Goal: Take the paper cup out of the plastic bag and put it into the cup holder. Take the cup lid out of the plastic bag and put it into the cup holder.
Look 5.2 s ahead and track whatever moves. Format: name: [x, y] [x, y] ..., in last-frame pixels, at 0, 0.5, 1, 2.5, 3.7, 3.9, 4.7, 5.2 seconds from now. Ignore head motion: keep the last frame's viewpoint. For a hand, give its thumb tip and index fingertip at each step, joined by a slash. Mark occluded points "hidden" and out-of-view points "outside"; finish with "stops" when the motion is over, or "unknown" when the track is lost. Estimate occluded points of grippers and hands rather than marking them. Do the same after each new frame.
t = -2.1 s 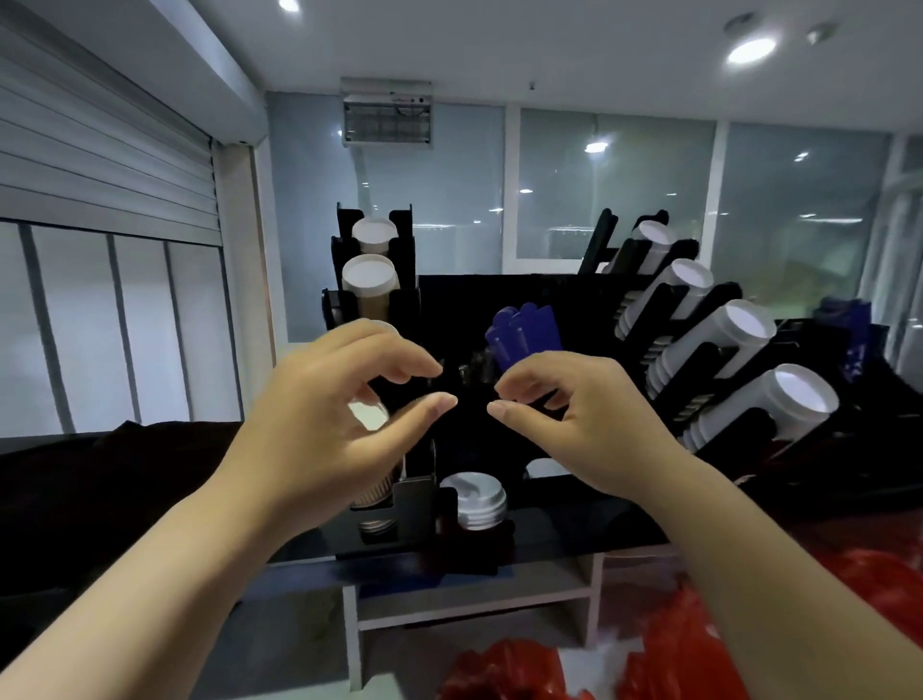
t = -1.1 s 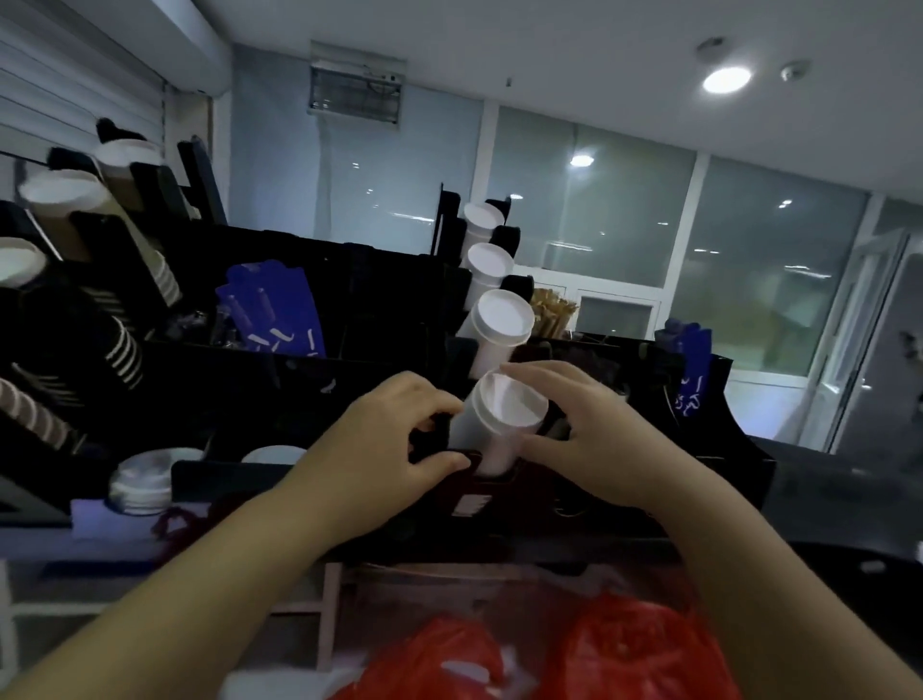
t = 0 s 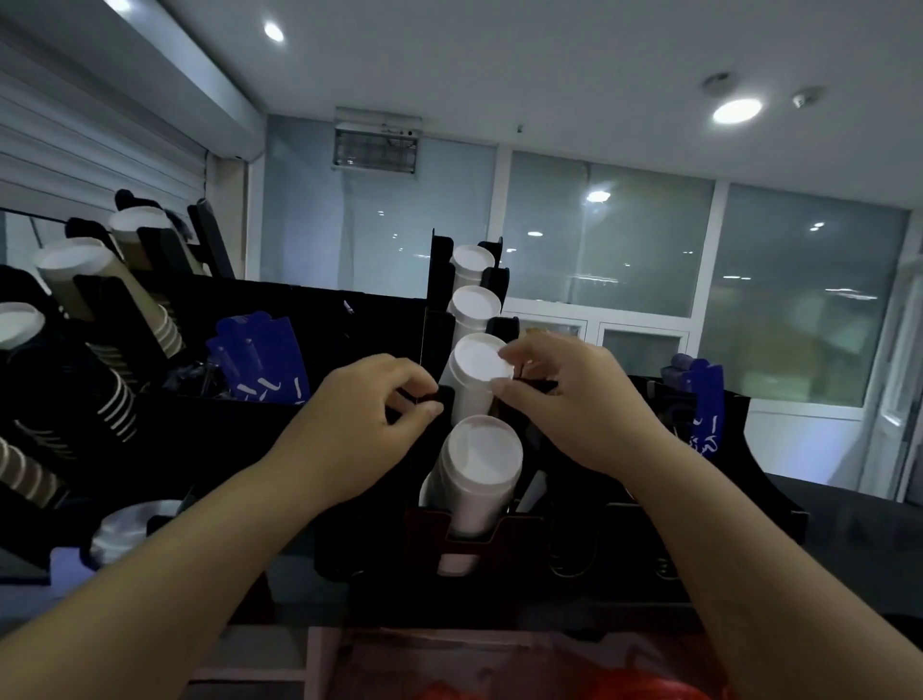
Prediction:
left hand: [441, 403]/[444, 388] [435, 390]/[435, 368] [432, 385]/[435, 366] [435, 301]/[435, 301] [425, 288]/[436, 266] [430, 289]/[437, 273] [361, 411]/[358, 389] [75, 574]/[85, 551]
right hand: [491, 378]/[494, 347] [451, 360]/[463, 340] [455, 356]/[457, 315] [469, 288]/[461, 266] [461, 272]/[468, 260] [469, 260]/[471, 243] [398, 386]/[404, 375] [182, 542]/[215, 523]

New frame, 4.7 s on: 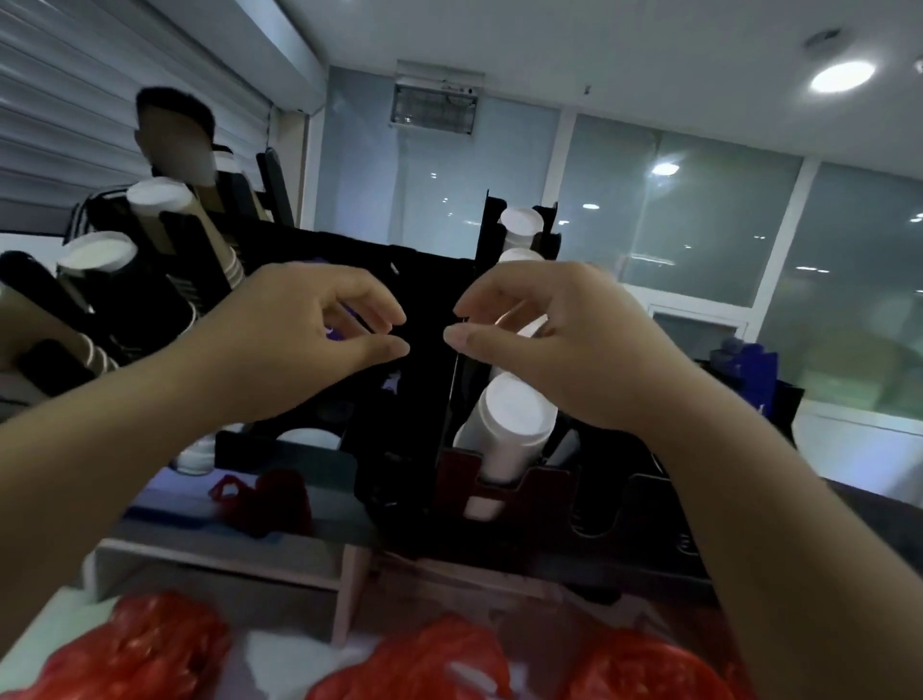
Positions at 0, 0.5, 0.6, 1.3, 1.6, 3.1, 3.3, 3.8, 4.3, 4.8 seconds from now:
red plastic bag: [133, 657] [133, 657] [133, 657] outside outside outside outside outside outside outside
left hand: [413, 348]/[412, 328] [168, 459]/[175, 442] [143, 475]/[152, 453] outside/[99, 643] outside/[138, 648] [98, 696]/[124, 645] [153, 651]/[184, 638] [125, 645]/[131, 636] [112, 627]/[183, 562] [111, 595]/[111, 595]
right hand: [449, 325]/[455, 318] [254, 444]/[278, 434] [226, 449]/[253, 444] outside/[111, 633] outside/[149, 654] outside outside outside/[239, 680] [197, 673]/[244, 598] [324, 644]/[320, 666]

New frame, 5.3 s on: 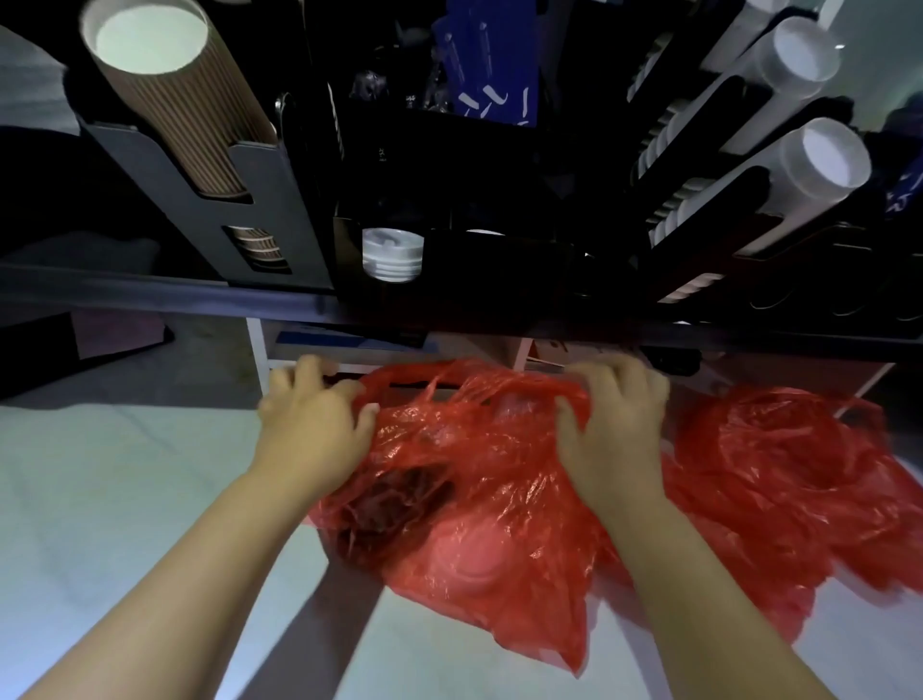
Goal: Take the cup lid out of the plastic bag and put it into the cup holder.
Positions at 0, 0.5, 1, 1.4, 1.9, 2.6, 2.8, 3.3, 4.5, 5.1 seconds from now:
red plastic bag: [464, 502] [478, 514] [474, 538] [479, 524] [484, 496] [477, 504] [477, 502] [472, 509] [474, 482] [474, 482]
stack of white cup lids: [473, 551] [471, 550] [474, 514] [474, 514] [474, 514] [474, 514] [471, 515] [472, 540] [511, 397] [467, 352]
stack of white cup lids: hidden hidden hidden hidden hidden hidden hidden hidden [496, 399] [413, 349]
stack of black cup lids: [389, 508] [391, 547] [448, 483] stops
left hand: [368, 402]/[359, 385] [420, 513]/[436, 486] [434, 508]/[449, 478] [440, 542]/[470, 444] [445, 523]/[465, 419] [459, 548]/[465, 424] [457, 551]/[452, 412] [449, 560]/[456, 420] [468, 366]/[482, 378] [445, 356]/[439, 266]
right hand: [562, 397]/[572, 369] [490, 496]/[494, 482] [516, 501]/[527, 453] [524, 558]/[519, 463] [492, 483]/[500, 428] [469, 520]/[486, 461] [474, 532]/[456, 472] [484, 566]/[460, 494] [475, 459]/[526, 343] [435, 407]/[450, 270]

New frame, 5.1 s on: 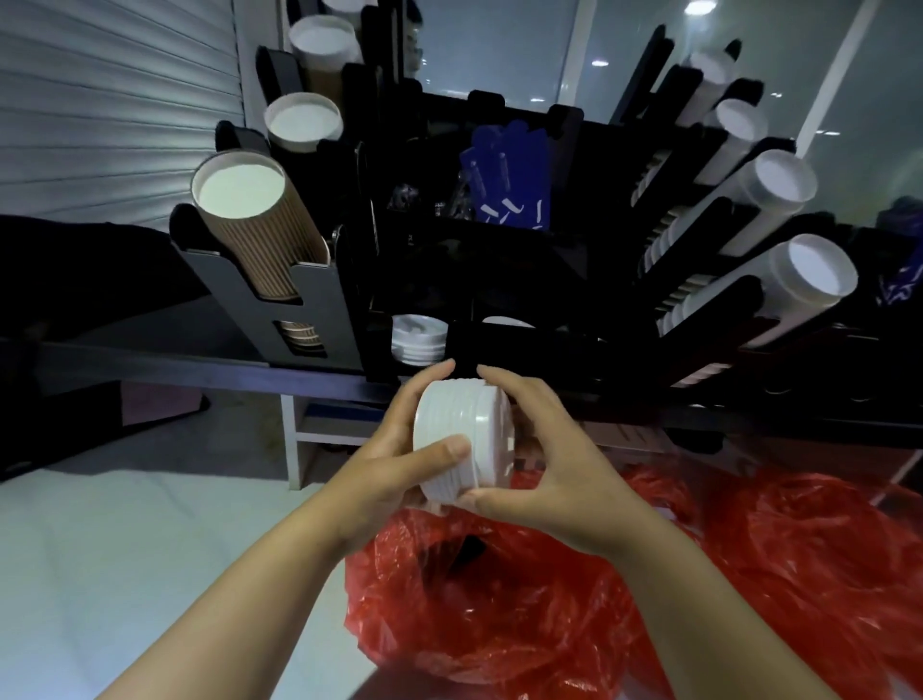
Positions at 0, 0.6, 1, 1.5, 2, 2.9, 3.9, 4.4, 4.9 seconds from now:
red plastic bag: [490, 599] [490, 599] [490, 599] [490, 599] [490, 599] [490, 599] [490, 599] [490, 599] [501, 582]
stack of white cup lids: [486, 440] [496, 434] [499, 357] [422, 285] [416, 323] stops
stack of white cup lids: [437, 440] [443, 444] [406, 406] [389, 398] [390, 410] [463, 383] [498, 298] [510, 316] [510, 316]
left hand: [467, 450]/[463, 363] [464, 445]/[461, 380] [453, 430]/[415, 338] [431, 436]/[407, 331] [430, 445]/[405, 343] [514, 446]/[454, 340] [442, 352]/[465, 323] [460, 362]/[462, 338] [476, 570]/[450, 481]
right hand: [456, 497]/[472, 367] [469, 486]/[482, 366] [472, 385]/[500, 302] [400, 305]/[429, 251] [417, 330]/[405, 295] [456, 384]/[458, 344] [485, 311]/[497, 276] [504, 279]/[515, 267] [489, 545]/[493, 536]

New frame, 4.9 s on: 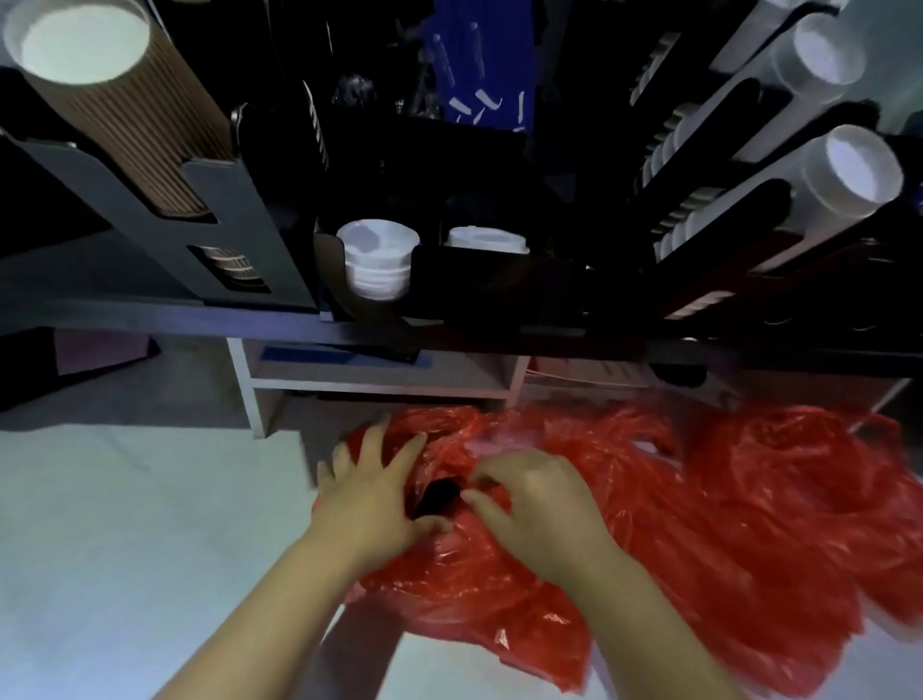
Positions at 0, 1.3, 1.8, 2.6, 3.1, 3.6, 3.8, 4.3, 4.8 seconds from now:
red plastic bag: [473, 541] [452, 528] [458, 550] [456, 541] [455, 547] [460, 550] [467, 549] [469, 575] [478, 552]
stack of black cup lids: [437, 497] [435, 493] [441, 509] [454, 504] [458, 501] [465, 504] [466, 509] [468, 539] [475, 515]
left hand: [452, 517]/[423, 426] [396, 521]/[421, 450] [423, 521]/[425, 448] [436, 523]/[417, 453] [434, 532]/[415, 460] [443, 526]/[422, 452] [445, 528]/[418, 436] [450, 541]/[432, 445] [461, 549]/[450, 453]
right hand: [463, 494]/[468, 484] [448, 519]/[448, 428] [451, 505]/[454, 441] [430, 558]/[454, 449] [460, 531]/[462, 455] [446, 533]/[466, 457] [458, 538]/[483, 514] [458, 578]/[475, 525] [488, 521]/[500, 520]

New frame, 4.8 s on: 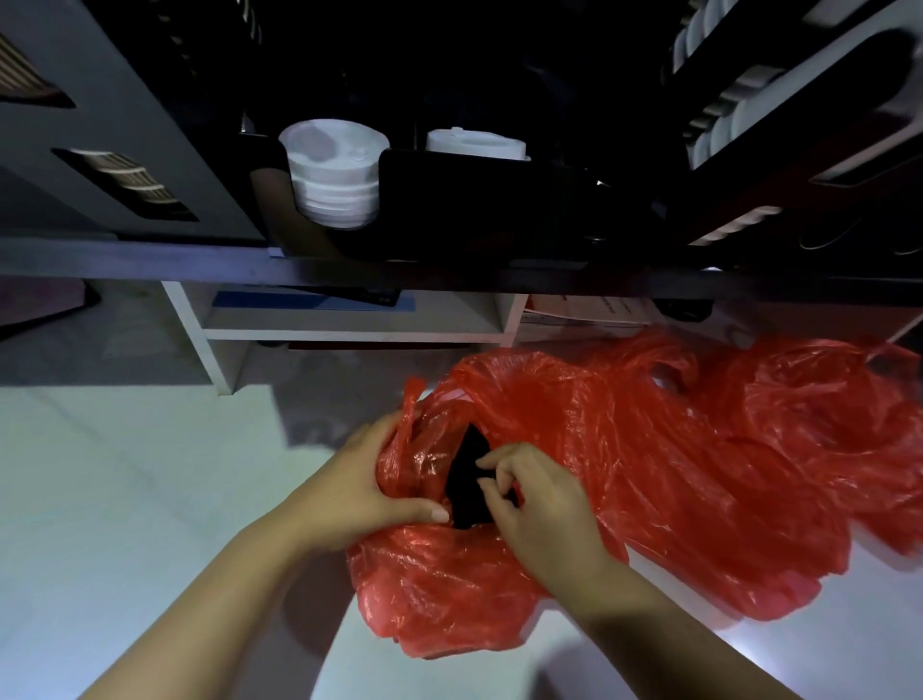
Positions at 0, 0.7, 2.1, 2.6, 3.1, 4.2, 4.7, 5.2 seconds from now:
red plastic bag: [473, 517] [456, 508] [483, 525] [487, 508] [496, 510] stops
stack of black cup lids: [469, 479] [459, 476] [482, 477] [530, 386] [518, 403] [476, 516] [424, 543] [499, 387]
left hand: [454, 516]/[438, 409] [410, 504]/[423, 428] [464, 536]/[444, 416] [450, 498]/[424, 381] [457, 413]/[480, 399] [517, 609]/[445, 426] [500, 626]/[432, 444] [564, 465]/[521, 301]
right hand: [483, 481]/[497, 483] [450, 513]/[457, 412] [468, 488]/[496, 420] [521, 392]/[582, 337] [480, 427]/[559, 347] [517, 559]/[571, 522] [462, 575]/[513, 516] [506, 427]/[559, 364]

